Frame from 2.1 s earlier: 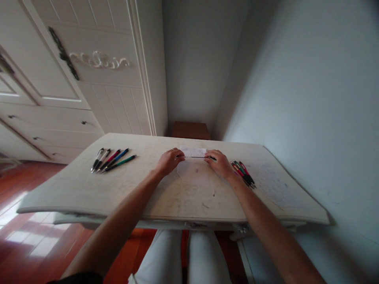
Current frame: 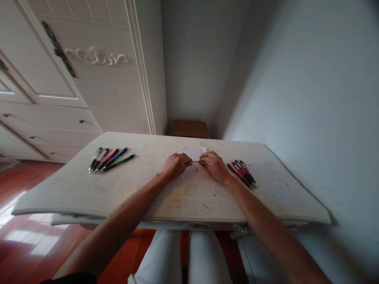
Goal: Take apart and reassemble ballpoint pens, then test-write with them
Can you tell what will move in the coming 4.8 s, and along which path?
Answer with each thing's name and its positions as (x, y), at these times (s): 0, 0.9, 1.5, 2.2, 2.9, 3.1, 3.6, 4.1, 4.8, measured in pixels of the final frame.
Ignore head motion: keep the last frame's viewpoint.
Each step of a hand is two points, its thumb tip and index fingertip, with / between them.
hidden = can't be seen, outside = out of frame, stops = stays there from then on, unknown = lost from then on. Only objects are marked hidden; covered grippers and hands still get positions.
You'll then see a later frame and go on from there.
black pen grip section: (213, 157) (213, 157) (213, 154) (205, 155) (198, 159) (198, 160) (197, 161) (195, 161) (203, 157)
left hand: (190, 163)/(192, 164) (188, 159)/(189, 159) (187, 158)/(188, 159) (185, 157)/(187, 158) (190, 161)/(192, 162) (192, 162)/(192, 162) (192, 163)/(193, 163) (192, 163)/(194, 160) (190, 158)/(190, 156)
right hand: (199, 162)/(197, 163) (214, 150)/(212, 146) (216, 154)/(213, 154) (207, 156)/(204, 156) (201, 160)/(199, 159) (200, 161)/(197, 160) (198, 162)/(196, 161) (197, 162)/(195, 162) (207, 157)/(201, 157)

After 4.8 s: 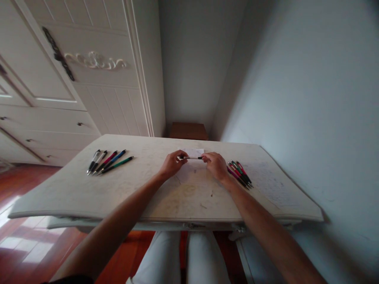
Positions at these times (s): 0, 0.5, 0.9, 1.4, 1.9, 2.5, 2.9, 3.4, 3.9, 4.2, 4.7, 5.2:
clear pen barrel with ink refill: (188, 158) (188, 157) (188, 156) (189, 156) (189, 156) (189, 156) (189, 157) (189, 157) (189, 156) (188, 156) (182, 152) (182, 153)
left hand: (188, 159)/(187, 158) (187, 156)/(186, 155) (187, 153)/(186, 156) (187, 153)/(186, 157) (188, 153)/(187, 159) (188, 156)/(186, 155) (187, 153)/(185, 160) (188, 154)/(185, 159) (187, 157)/(186, 155) (188, 156)/(186, 154) (182, 152)/(180, 149) (182, 153)/(181, 152)
right hand: (205, 158)/(199, 158) (203, 158)/(199, 159) (203, 158)/(200, 158) (203, 158)/(200, 159) (202, 158)/(200, 159) (202, 158)/(200, 159) (203, 157)/(201, 159) (203, 157)/(201, 159) (203, 158)/(200, 160) (204, 161)/(200, 164) (208, 156)/(206, 151) (207, 156)/(205, 156)

